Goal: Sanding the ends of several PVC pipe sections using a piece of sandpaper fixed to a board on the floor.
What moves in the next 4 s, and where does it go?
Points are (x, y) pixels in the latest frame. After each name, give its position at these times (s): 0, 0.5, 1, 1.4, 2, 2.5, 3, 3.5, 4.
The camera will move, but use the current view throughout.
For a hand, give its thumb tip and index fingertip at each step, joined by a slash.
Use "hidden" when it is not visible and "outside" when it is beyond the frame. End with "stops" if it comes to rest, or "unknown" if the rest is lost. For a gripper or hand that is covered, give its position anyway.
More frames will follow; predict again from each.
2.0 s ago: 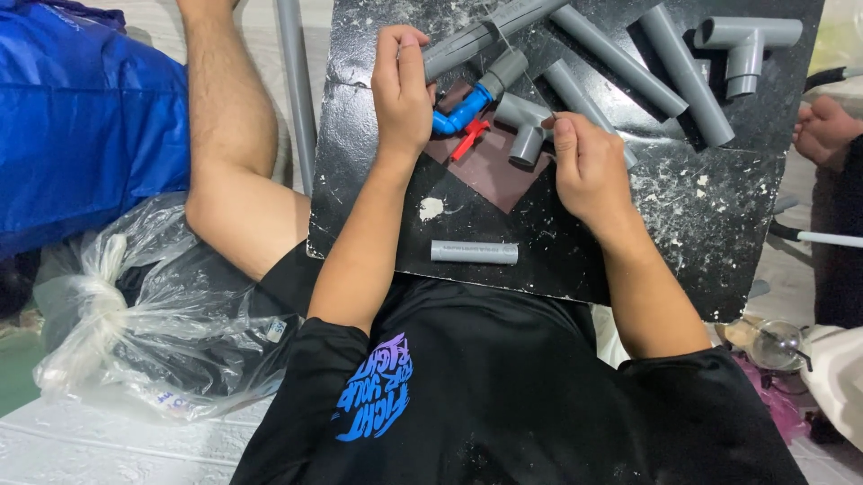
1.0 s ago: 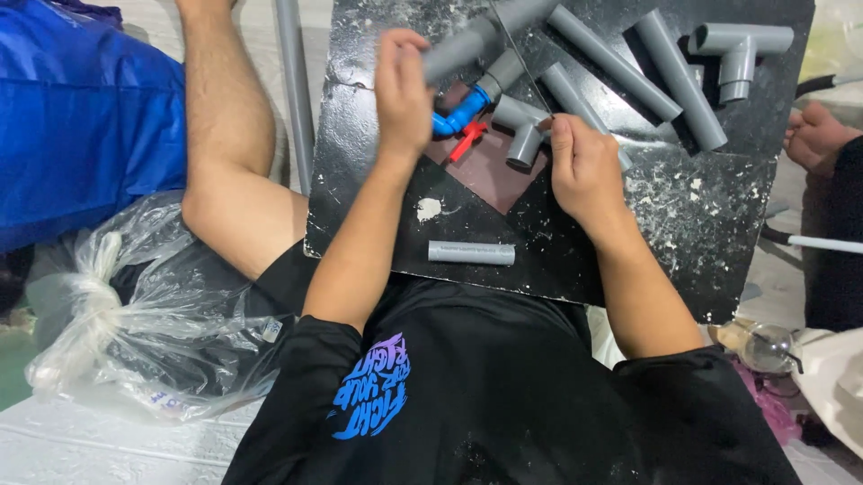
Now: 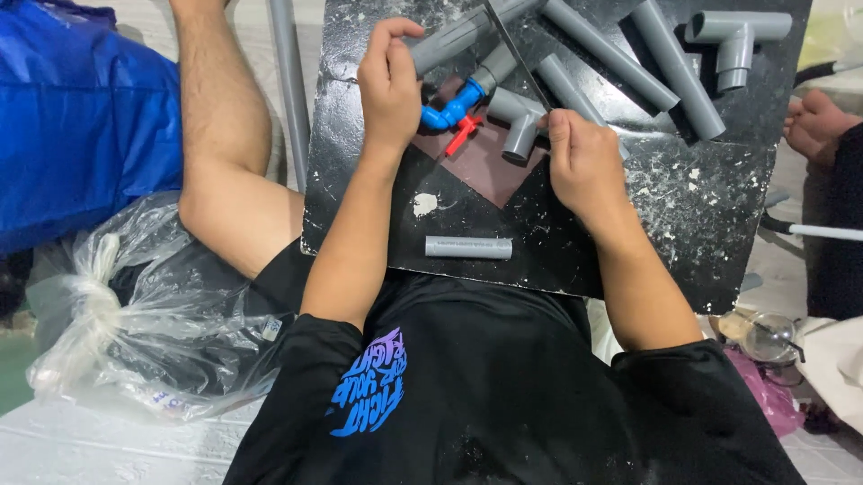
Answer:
long gray PVC pipe: (468, 30) (498, 52) (463, 29) (412, 22) (412, 25) (479, 38) (438, 28) (452, 36) (465, 39)
metal saw blade: (519, 58) (520, 60) (523, 59) (581, 69) (569, 56) (552, 65) stops
gray PVC tee fitting: (520, 120) (520, 120) (520, 120) (520, 120) (520, 120) (520, 120) (527, 119) (532, 156) (514, 155)
left hand: (397, 46)/(421, 33) (418, 54)/(443, 38) (400, 45)/(425, 24) (369, 31)/(388, 15) (381, 28)/(392, 9) (408, 42)/(413, 22) (405, 37)/(417, 23) (418, 39)/(428, 27) (433, 46)/(438, 34)
right hand: (555, 117)/(544, 128) (556, 113)/(543, 122) (557, 116)/(543, 125) (584, 98)/(574, 103) (602, 97)/(606, 87) (540, 135)/(555, 95) (545, 134)/(560, 99) (559, 174)/(539, 143) (512, 177)/(512, 139)

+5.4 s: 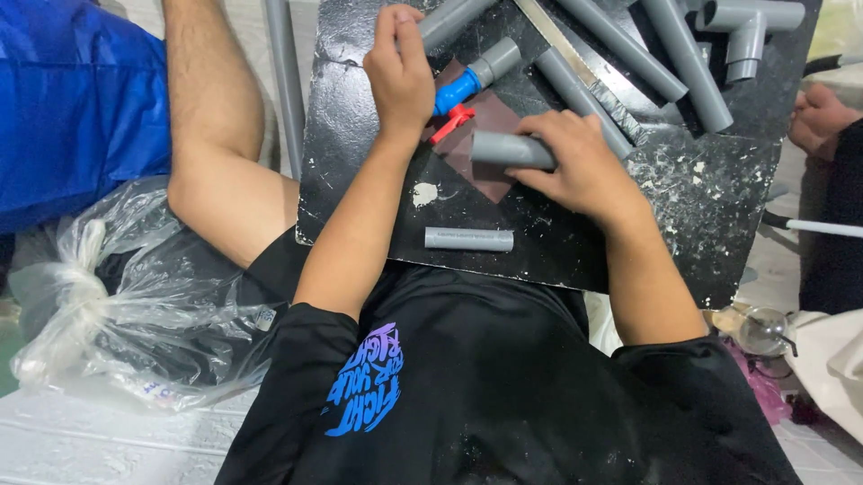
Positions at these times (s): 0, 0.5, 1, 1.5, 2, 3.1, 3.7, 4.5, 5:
long gray PVC pipe: (454, 16) (429, 17) (466, 18) (473, 15) (473, 15) hidden hidden hidden hidden
gray PVC tee fitting: (520, 151) (548, 120) (539, 129) (537, 130) (545, 123) (547, 129) (519, 134) (524, 134) (540, 130)
blue tap with red handle and gray socket: (458, 90) (440, 83) (439, 80) (460, 54) stops
left hand: (405, 22)/(423, 23) (393, 10)/(402, 8) (434, 29)/(427, 31) (473, 101)/(481, 72) (476, 108)/(478, 82) stops
right hand: (516, 177)/(517, 136) (541, 142)/(553, 103) (529, 154)/(538, 112) (529, 161)/(537, 115) (538, 151)/(547, 107) (541, 155)/(543, 112) (517, 158)/(520, 116) (525, 157)/(525, 113) (543, 157)/(542, 110)

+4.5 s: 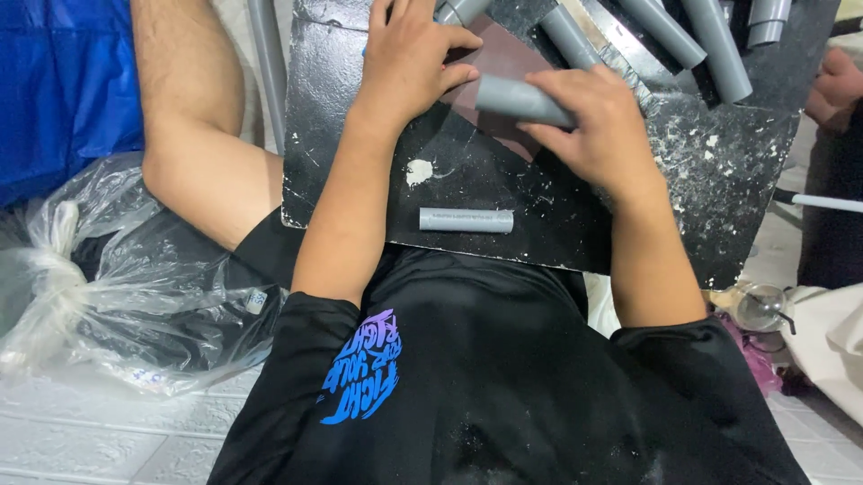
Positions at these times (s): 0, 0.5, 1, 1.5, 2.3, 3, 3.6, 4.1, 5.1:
gray PVC tee fitting: (527, 102) (545, 99) (527, 101) (526, 102) (528, 102) (531, 98) (527, 100) (520, 105) (537, 90)
right hand: (528, 129)/(529, 79) (547, 129)/(548, 75) (522, 130)/(528, 82) (518, 129)/(527, 82) (520, 130)/(528, 84) (523, 126)/(534, 80) (523, 127)/(535, 83) (517, 130)/(526, 86) (529, 118)/(544, 75)

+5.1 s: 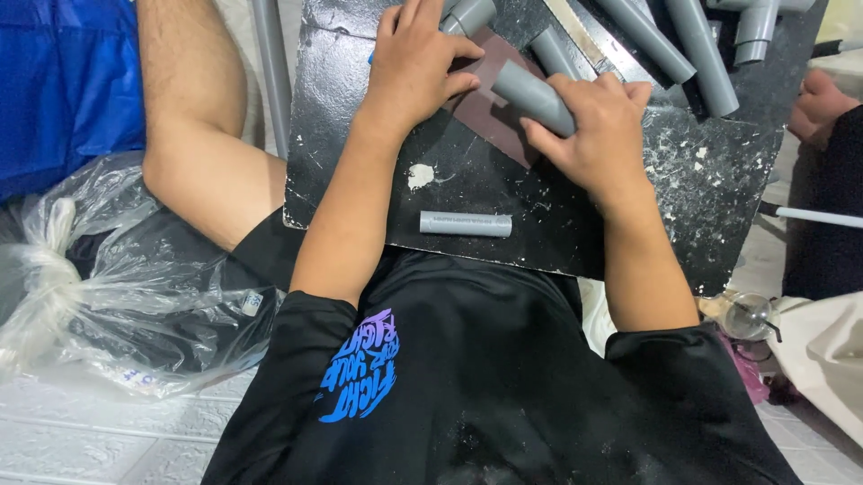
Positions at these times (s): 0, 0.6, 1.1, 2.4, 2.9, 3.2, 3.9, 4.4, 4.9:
gray PVC tee fitting: (537, 100) (522, 114) (516, 111) (520, 110) (534, 92) (518, 114) (540, 95) (535, 99) (526, 111)
right hand: (529, 126)/(544, 85) (517, 138)/(530, 101) (510, 133)/(523, 94) (513, 131)/(524, 95) (522, 124)/(538, 81) (510, 139)/(522, 96) (527, 123)/(548, 80) (525, 124)/(541, 94) (517, 136)/(534, 97)

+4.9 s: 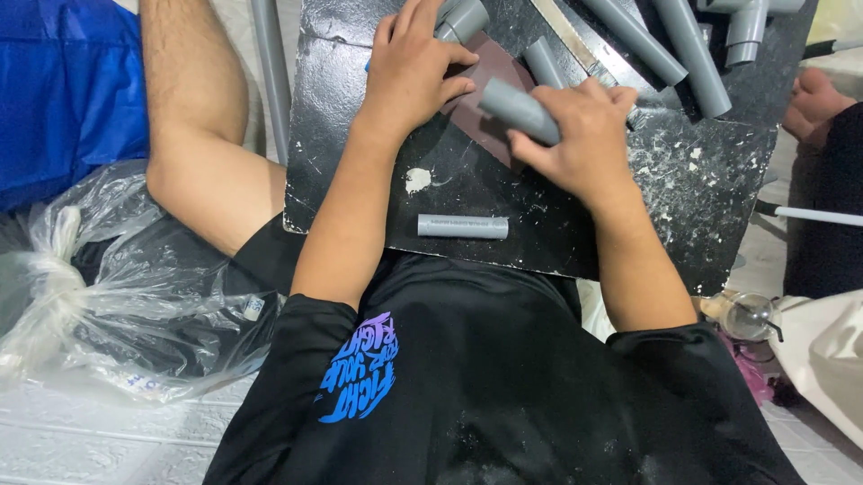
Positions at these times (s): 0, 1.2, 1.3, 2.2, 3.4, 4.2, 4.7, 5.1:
gray PVC tee fitting: (523, 113) (527, 110) (524, 103) (538, 101) (528, 101) (521, 108) (538, 102) (542, 102)

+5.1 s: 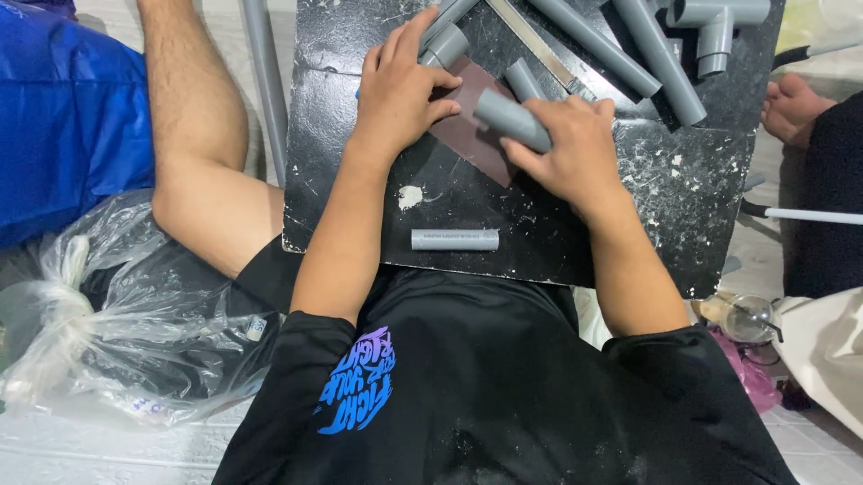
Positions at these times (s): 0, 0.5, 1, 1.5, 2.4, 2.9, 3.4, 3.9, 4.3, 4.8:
gray PVC tee fitting: (518, 123) (503, 137) (513, 114) (522, 86) stops
gray PVC pipe section: (527, 84) (527, 84) (527, 84) (564, 100) (507, 133) (529, 113) (536, 106) (565, 67) (553, 123) (528, 140)
right hand: (510, 145)/(520, 109) (496, 159)/(504, 126) (503, 135)/(530, 105) (584, 87)/(579, 83) (493, 157)/(492, 128) (501, 140)/(509, 112) (517, 122)/(533, 85) (569, 104)/(601, 73) (565, 133)/(605, 91) (498, 153)/(515, 126)

